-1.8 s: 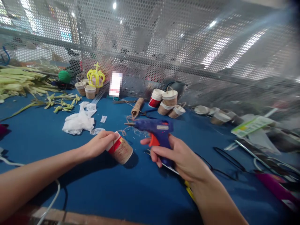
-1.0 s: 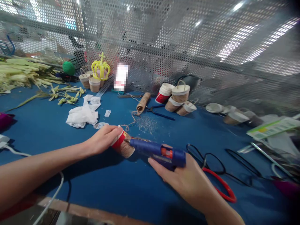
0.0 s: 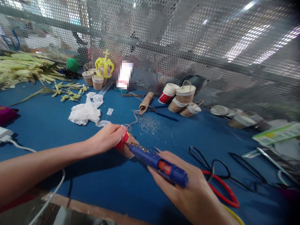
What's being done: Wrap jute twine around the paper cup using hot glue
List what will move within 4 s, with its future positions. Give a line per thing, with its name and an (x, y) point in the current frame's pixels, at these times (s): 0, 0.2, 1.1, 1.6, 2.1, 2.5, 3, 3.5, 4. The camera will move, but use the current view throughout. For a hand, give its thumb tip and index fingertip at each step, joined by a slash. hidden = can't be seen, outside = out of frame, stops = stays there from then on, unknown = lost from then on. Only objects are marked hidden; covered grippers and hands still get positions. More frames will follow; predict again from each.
blue hot glue gun: (158, 165) (156, 167) (162, 160) (165, 156) (167, 153) (167, 153) (163, 160) (156, 166) (155, 167)
right hand: (163, 168)/(165, 172) (164, 167)/(166, 173) (166, 163)/(172, 173) (167, 161)/(176, 171) (168, 160)/(184, 177) (168, 162)/(186, 180) (167, 163)/(172, 170) (164, 170)/(166, 176) (164, 170)/(167, 177)

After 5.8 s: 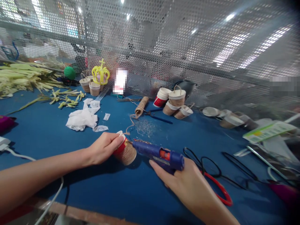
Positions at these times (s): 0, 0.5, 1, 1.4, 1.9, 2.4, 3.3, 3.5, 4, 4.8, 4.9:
red paper cup wrapped in twine: (125, 151) (125, 152) (125, 151) (123, 151) (123, 150) (123, 143) (123, 142) (122, 140) (123, 140) (129, 162) (129, 156)
blue hot glue gun: (159, 155) (159, 155) (159, 156) (157, 160) (157, 160) (178, 124) (159, 126) (169, 133) stops
jute twine strand: (132, 126) (132, 126) (132, 126) (132, 126) (132, 126) (132, 126) (132, 126) (132, 126) (129, 128) (130, 133) (132, 135)
left hand: (136, 137)/(132, 151) (136, 138)/(131, 151) (136, 137)/(133, 149) (136, 136)/(136, 148) (136, 135)/(139, 147) (134, 130)/(134, 142) (135, 130)/(135, 143) (134, 132)/(133, 144) (137, 140)/(132, 150) (141, 147)/(134, 161) (140, 144)/(134, 159)
right hand: (164, 160)/(169, 168) (164, 161)/(168, 168) (163, 163)/(168, 169) (161, 167)/(166, 172) (160, 166)/(167, 172) (181, 129)/(184, 136) (169, 128)/(168, 134) (152, 130)/(145, 137) (146, 135)/(141, 131) (149, 128)/(139, 139) (154, 126)/(145, 137)

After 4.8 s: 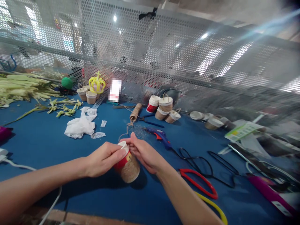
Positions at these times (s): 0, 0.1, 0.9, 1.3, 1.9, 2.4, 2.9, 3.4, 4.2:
red paper cup wrapped in twine: (127, 164) (127, 159) (127, 166) (125, 155) (125, 158) (127, 159) (127, 160) (127, 160) (123, 143)
jute twine strand: (127, 137) (128, 139) (132, 140) (131, 144) (132, 145) (131, 145) (131, 145) (130, 142) (126, 130)
left hand: (138, 150)/(131, 164) (137, 147)/(131, 162) (139, 149)/(134, 163) (135, 147)/(135, 153) (137, 148)/(139, 154) (138, 150)/(139, 157) (138, 151)/(139, 158) (138, 152)/(140, 158) (133, 134)/(135, 139)
right hand: (144, 132)/(135, 143) (148, 131)/(141, 141) (141, 149)/(135, 141) (145, 141)/(143, 142) (146, 139)/(145, 142) (144, 139)/(144, 142) (144, 140)/(143, 143) (141, 142)/(141, 147) (136, 148)/(140, 134)

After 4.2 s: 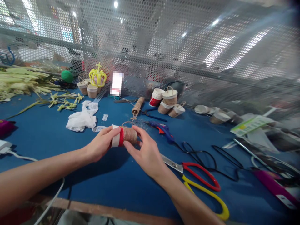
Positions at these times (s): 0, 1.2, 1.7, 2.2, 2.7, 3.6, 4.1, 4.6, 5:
red paper cup wrapped in twine: (125, 136) (124, 137) (125, 138) (125, 142) (127, 151) (124, 148) (122, 147) (122, 142) (122, 143)
blue hot glue gun: (164, 130) (164, 130) (164, 130) (164, 130) (164, 130) (164, 130) (162, 126) (156, 138) (155, 145)
jute twine strand: (128, 123) (128, 123) (128, 123) (130, 128) (130, 134) (128, 125) stops
left hand: (135, 128)/(138, 133) (135, 127)/(137, 132) (135, 128)/(137, 133) (136, 133)/(140, 137) (139, 141)/(138, 149) (137, 137)/(131, 152) (136, 135)/(131, 149) (133, 131)/(126, 144) (134, 131)/(126, 144)
right hand: (138, 142)/(143, 128) (138, 144)/(142, 127) (138, 145)/(142, 128) (141, 139)/(140, 131) (143, 136)/(136, 132) (165, 123)/(166, 125) (172, 128)/(173, 127) (159, 146)/(161, 151) (157, 152)/(165, 161)

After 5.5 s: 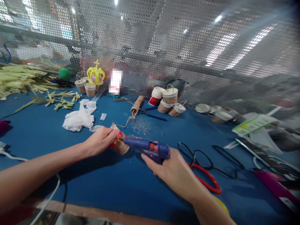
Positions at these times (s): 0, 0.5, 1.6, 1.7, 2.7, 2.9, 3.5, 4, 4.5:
left hand: (131, 131)/(129, 145) (130, 132)/(123, 145) (130, 133)/(126, 148) (131, 133)/(129, 147) (130, 136)/(120, 147) (130, 136)/(121, 147) (130, 136)/(120, 146) (130, 134)/(121, 147) (131, 133)/(129, 147)
right hand: (154, 155)/(162, 163) (154, 157)/(163, 164) (153, 157)/(162, 165) (152, 158)/(161, 165) (156, 153)/(167, 165) (156, 152)/(166, 164) (156, 153)/(171, 170) (155, 155)/(167, 165) (154, 159)/(160, 164)

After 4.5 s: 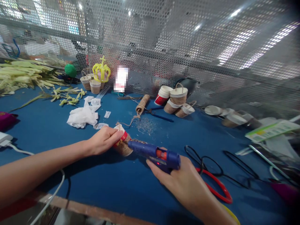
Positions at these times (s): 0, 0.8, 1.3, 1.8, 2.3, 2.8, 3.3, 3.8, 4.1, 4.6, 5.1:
red paper cup wrapped in twine: (122, 143) (124, 143) (123, 142) (122, 142) (124, 144) (123, 141) (127, 156) stops
blue hot glue gun: (157, 154) (158, 146) (157, 142) (173, 124) (171, 127) (168, 132) stops
jute twine strand: (130, 124) (130, 124) (130, 124) (130, 124) (130, 124) (129, 126) (136, 139) (136, 138) (135, 138) (135, 136) (134, 134)
left hand: (135, 132)/(133, 146) (134, 133)/(123, 145) (134, 134)/(123, 143) (134, 134)/(123, 144) (135, 136)/(127, 147) (140, 146)/(135, 153) (141, 137)/(133, 153) (141, 137)/(132, 155) (141, 138)/(130, 155) (138, 140)/(126, 158) (137, 142)/(123, 157)
right hand: (159, 160)/(165, 166) (162, 151)/(172, 164) (160, 149)/(169, 161) (181, 125)/(184, 133) (156, 122)/(158, 131) (139, 130)/(145, 137) (152, 129)/(154, 135) (150, 131)/(152, 138) (148, 133)/(150, 139) (145, 134)/(147, 142) (143, 136)/(146, 143)

